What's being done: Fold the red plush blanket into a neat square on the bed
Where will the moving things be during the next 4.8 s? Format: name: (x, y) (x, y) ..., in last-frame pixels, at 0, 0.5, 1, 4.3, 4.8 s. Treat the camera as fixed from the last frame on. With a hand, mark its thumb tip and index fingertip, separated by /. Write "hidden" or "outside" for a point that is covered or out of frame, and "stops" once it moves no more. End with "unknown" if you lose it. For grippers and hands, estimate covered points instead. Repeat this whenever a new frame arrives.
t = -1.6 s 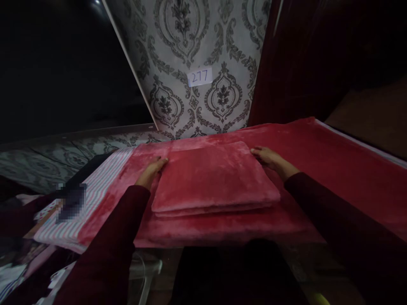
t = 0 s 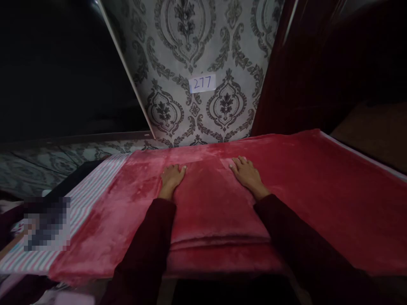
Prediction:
folded red plush blanket: (215, 197) (215, 197) (215, 197) (233, 231) (224, 218)
left hand: (184, 166)/(179, 167) (181, 166)/(178, 168) (219, 239)/(219, 215) (207, 173)/(202, 177) (178, 185)/(177, 194)
right hand: (232, 164)/(232, 160) (232, 165)/(232, 161) (218, 181)/(208, 171) (273, 212)/(273, 194) (248, 177)/(243, 175)

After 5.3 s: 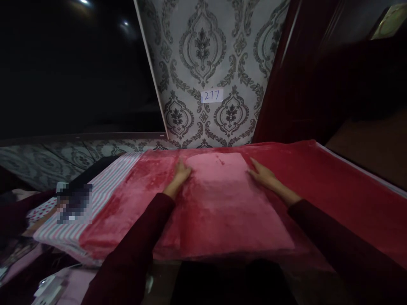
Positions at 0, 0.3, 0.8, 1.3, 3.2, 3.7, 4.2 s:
left hand: (194, 165)/(189, 155) (203, 165)/(201, 158) (205, 168)/(201, 161) (205, 169)/(201, 161) (214, 228)/(212, 207) (188, 188)/(183, 181) unknown
right hand: (242, 170)/(242, 159) (210, 166)/(206, 159) (227, 162)/(229, 157) (222, 179)/(223, 166) (272, 219)/(271, 199) (254, 184)/(254, 175) (214, 165)/(209, 160)

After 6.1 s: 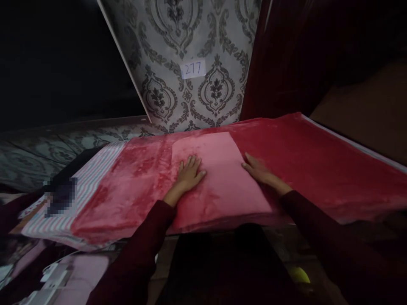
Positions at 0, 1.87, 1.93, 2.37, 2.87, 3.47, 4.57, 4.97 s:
folded red plush blanket: (213, 172) (212, 175) (213, 176) (201, 165) (203, 173) (195, 176) (200, 177) (200, 177)
left hand: (202, 172)/(199, 160) (186, 213)/(183, 209) (188, 214)/(184, 211) (138, 167)/(134, 166) (159, 174)/(154, 167) (146, 175)/(139, 167) (178, 158)/(172, 155) (164, 156)/(166, 151)

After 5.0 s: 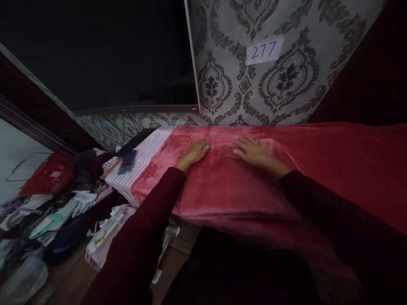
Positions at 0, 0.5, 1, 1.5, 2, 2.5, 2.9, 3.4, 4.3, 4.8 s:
left hand: (208, 146)/(209, 141) (205, 156)/(208, 149) (207, 154)/(209, 146) (242, 152)/(247, 147) (241, 151)/(245, 145) (273, 151)/(277, 145) (274, 151)/(276, 145) (265, 147)/(271, 139) (246, 160)/(252, 150) (219, 162)/(225, 153)
right hand: (232, 152)/(230, 144) (203, 199)/(192, 187) (216, 227)/(199, 208) (230, 189)/(221, 174) (253, 234)/(235, 206) (263, 189)/(258, 170) (282, 216)/(276, 191) (272, 206)/(259, 182) (265, 245)/(248, 211) (206, 204)/(196, 186)

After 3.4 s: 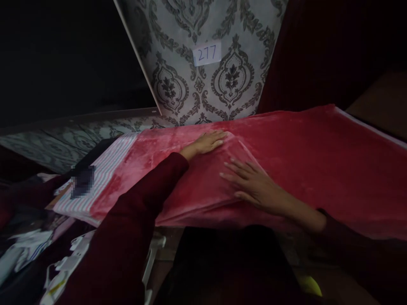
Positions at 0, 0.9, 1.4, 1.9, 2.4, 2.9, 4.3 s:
folded red plush blanket: (207, 172) (207, 172) (207, 172) (207, 172) (207, 172) (207, 172) (212, 158)
left hand: (223, 142)/(227, 134) (211, 156)/(215, 146) (187, 163)/(192, 154) (189, 165)/(193, 155) (175, 167)/(179, 156) (173, 166)/(176, 156) (134, 116)/(132, 112)
right hand: (231, 194)/(219, 174) (230, 231)/(214, 204) (176, 208)/(165, 193) (195, 246)/(175, 224) (158, 223)/(148, 208) (171, 260)/(152, 240) (272, 88)/(269, 80)

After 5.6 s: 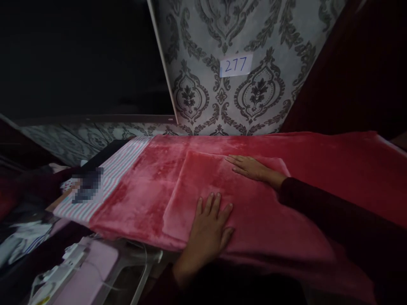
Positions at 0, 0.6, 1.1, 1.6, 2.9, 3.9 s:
left hand: (233, 228)/(232, 206) (209, 224)/(208, 205) (206, 222)/(207, 204) (209, 216)/(213, 198) (277, 161)/(274, 151) (252, 166)/(256, 159)
right hand: (231, 170)/(223, 159) (191, 182)/(183, 172) (197, 162)/(193, 155) (249, 220)/(235, 197) (255, 223)/(243, 203) (241, 225)/(226, 204)

